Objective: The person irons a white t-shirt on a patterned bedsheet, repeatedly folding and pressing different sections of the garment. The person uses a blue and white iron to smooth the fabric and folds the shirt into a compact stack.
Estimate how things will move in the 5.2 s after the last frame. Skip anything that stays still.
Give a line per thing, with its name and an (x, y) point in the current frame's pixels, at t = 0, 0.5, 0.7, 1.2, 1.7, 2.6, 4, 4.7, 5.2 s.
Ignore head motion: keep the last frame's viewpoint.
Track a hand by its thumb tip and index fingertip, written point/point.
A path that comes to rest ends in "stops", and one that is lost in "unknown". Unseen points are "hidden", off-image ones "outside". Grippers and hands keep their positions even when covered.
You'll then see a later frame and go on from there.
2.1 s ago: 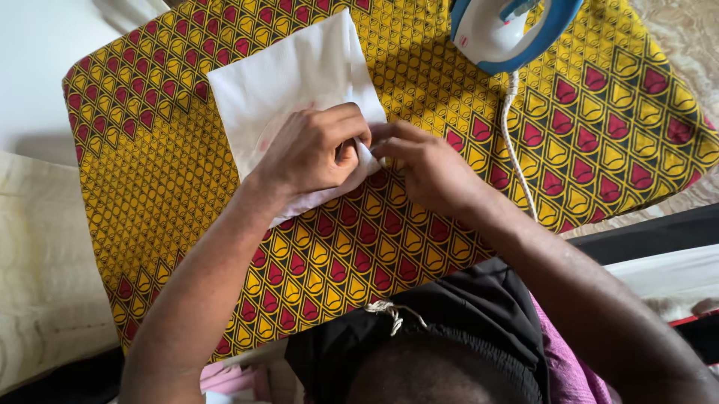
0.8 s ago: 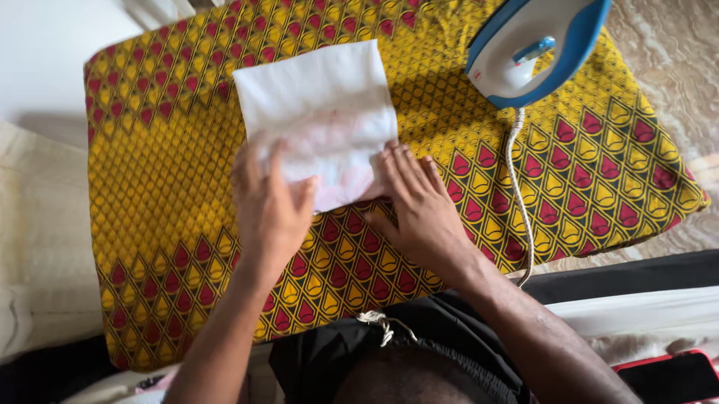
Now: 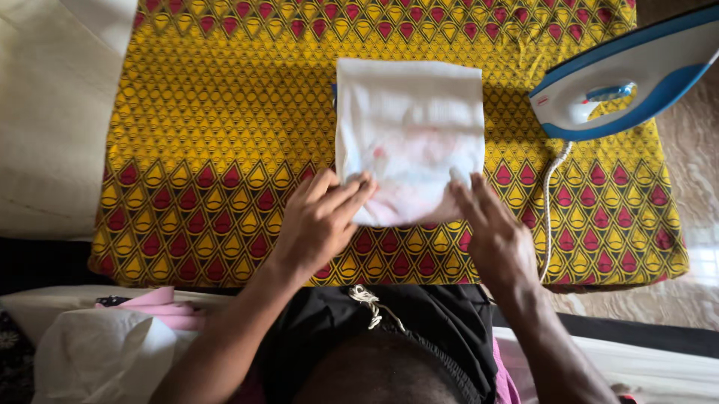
folded white t-shirt with striped collar: (410, 141) (412, 180) (413, 182) (413, 182) (413, 182) (413, 182) (413, 182) (429, 180) (488, 133)
blue and white iron: (620, 85) (620, 85) (620, 85) (541, 58) (414, 120) (483, 120) (474, 133) (605, 209) (717, 199)
left hand: (353, 214)/(370, 180) (368, 274)/(369, 217) (375, 270)/(365, 206) (383, 277)/(376, 213) (382, 271)/(376, 212) (390, 278)/(382, 215) (379, 273)/(380, 216) (456, 245)/(463, 215) (479, 148)/(470, 123)
right hand: (490, 224)/(455, 182) (510, 254)/(526, 201) (589, 161)/(645, 129) (530, 52)/(551, 28) (394, 128)/(416, 105) (463, 112)/(488, 96) (451, 110)/(482, 105) (579, 173)/(617, 185) (708, 156)/(715, 188)

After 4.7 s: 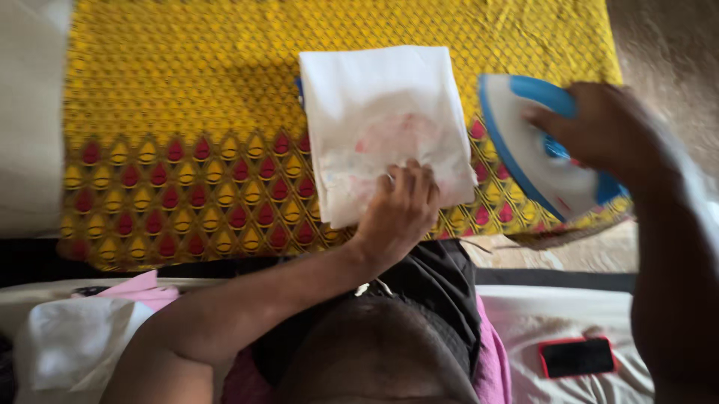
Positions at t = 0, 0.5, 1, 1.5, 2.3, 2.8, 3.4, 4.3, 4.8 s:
folded white t-shirt with striped collar: (385, 132) (438, 77) (381, 133) (359, 127) (369, 134) stops
blue and white iron: (550, 146) (648, 137) (634, 156) (448, 66) (381, 69) (512, 60) (475, 114) (485, 174) (489, 193)
left hand: (416, 195)/(420, 164) (429, 87)/(418, 61) (384, 61)/(384, 51) (416, 208)/(394, 138) (390, 220)/(389, 171) (401, 107)/(406, 72) (417, 123)/(424, 61) (420, 123)/(421, 67) (421, 124)/(428, 68)
right hand: (525, 113)/(561, 124) (640, 97)/(646, 128) (628, 121)/(642, 138) (438, 40)/(475, 55) (352, 43)/(380, 29) (506, 17)/outside (462, 75)/(461, 52) (474, 137)/(480, 102) (489, 166)/(501, 130)

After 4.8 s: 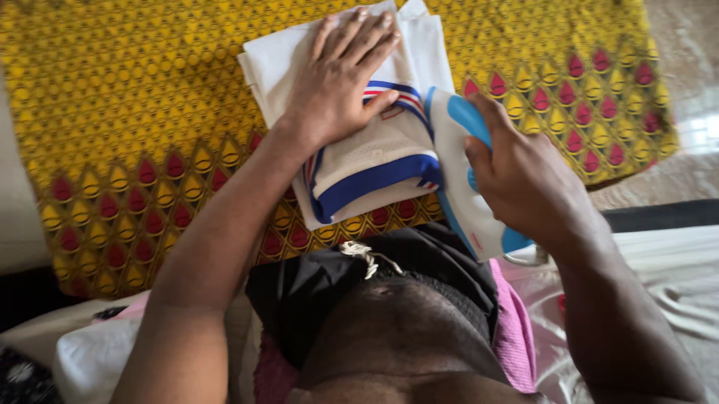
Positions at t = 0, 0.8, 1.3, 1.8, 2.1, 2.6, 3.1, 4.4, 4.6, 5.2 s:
blue and white iron: (474, 174) (463, 140) (386, 156) (368, 155) (355, 165) (414, 207) (378, 227) (326, 55) (354, 45) (393, 55)
left hand: (395, 99)/(394, 33) (345, 225)/(339, 204) (303, 220)/(290, 204) (287, 227)/(272, 212) (273, 221)/(273, 225) (307, 230)/(295, 198) (301, 227)/(288, 197) (299, 228)/(289, 188) (289, 134)/(286, 125) (332, 111)/(304, 49)
right hand: (471, 145)/(482, 99) (451, 126)/(463, 85) (352, 161)/(388, 132) (339, 174)/(354, 137) (335, 177)/(367, 146) (403, 215)/(426, 189) (364, 239)/(398, 224) (272, 20)/(294, 3) (308, 3)/(327, 1) (362, 17)/(399, 19)

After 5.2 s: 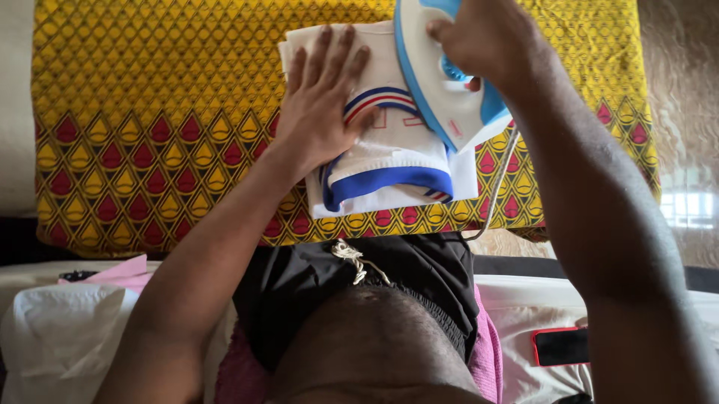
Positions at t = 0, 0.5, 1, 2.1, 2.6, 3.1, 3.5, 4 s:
blue and white iron: (449, 70) (480, 137) (501, 131) (535, 186) (523, 175) (559, 156) (408, 64) (433, 50)
left hand: (379, 109)/(366, 46) (382, 114)/(365, 48) (418, 42)/(445, 14) (464, 70)/(481, 35) (445, 167)/(455, 97) (431, 229)/(439, 155) (420, 230)/(440, 164) (409, 196)/(417, 162)
right hand: (431, 29)/(461, 39) (474, 100)/(488, 88) (492, 93)/(503, 83) (529, 157)/(542, 135) (509, 131)/(523, 116) (548, 124)/(551, 106) (377, 47)/(383, 4) (401, 44)/(428, 11)

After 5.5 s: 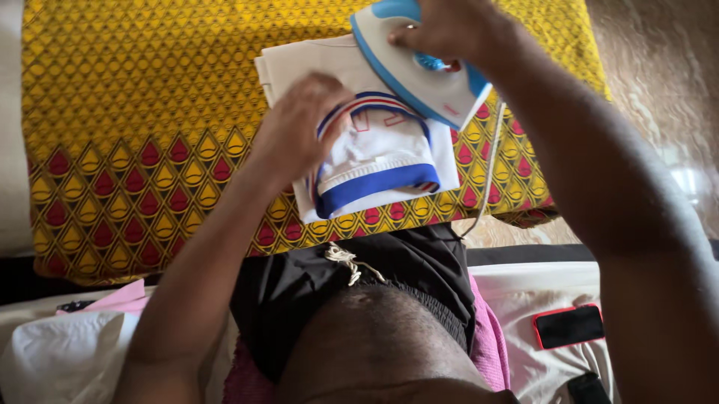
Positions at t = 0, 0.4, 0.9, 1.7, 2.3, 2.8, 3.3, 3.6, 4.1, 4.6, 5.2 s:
folded white t-shirt with striped collar: (359, 126) (359, 126) (359, 126) (367, 110) (361, 106) (361, 109) (357, 117) stops
blue and white iron: (421, 62) (443, 75) (449, 105) (468, 123) (400, 116) (374, 120) (392, 90) (328, 91) (309, 100) (322, 122) (300, 182)
left hand: (349, 126)/(351, 105) (366, 79)/(364, 38) (356, 82)/(353, 44) (360, 50)/(339, 25) (352, 51)/(330, 27) (352, 53)/(331, 31) (275, 44)/(258, 29) (310, 192)/(291, 162) (307, 229)/(283, 195) (303, 230)/(289, 221) (267, 241)/(278, 240)
right hand: (392, 40)/(410, 31) (416, 45)/(448, 52) (424, 78)/(452, 79) (441, 95)/(470, 95) (383, 122)/(368, 95) (358, 134)/(347, 100) (367, 82)/(374, 48) (300, 84)/(304, 55) (277, 93)/(282, 63) (287, 108)/(279, 65) (276, 152)/(265, 114)

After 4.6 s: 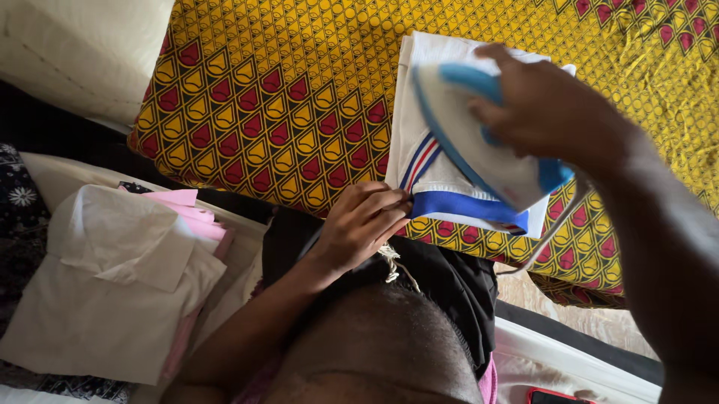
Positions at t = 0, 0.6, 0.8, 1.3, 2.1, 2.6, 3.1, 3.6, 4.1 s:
blue and white iron: (489, 135) (445, 182) (432, 190) (461, 242) (623, 180) (621, 221) (622, 211) (623, 186) (613, 219)
left hand: (409, 221)/(406, 209) (391, 221)/(390, 221) (368, 213)/(380, 222) (431, 116)/(447, 104) (507, 212)/(521, 155) stops
right hand: (468, 109)/(475, 64) (444, 146)/(440, 103) (423, 169)/(422, 143) (470, 231)/(471, 184) (631, 149)/(637, 106) (631, 191)/(636, 147) (636, 183)/(639, 147) (635, 154)/(639, 120) (619, 184)/(626, 151)

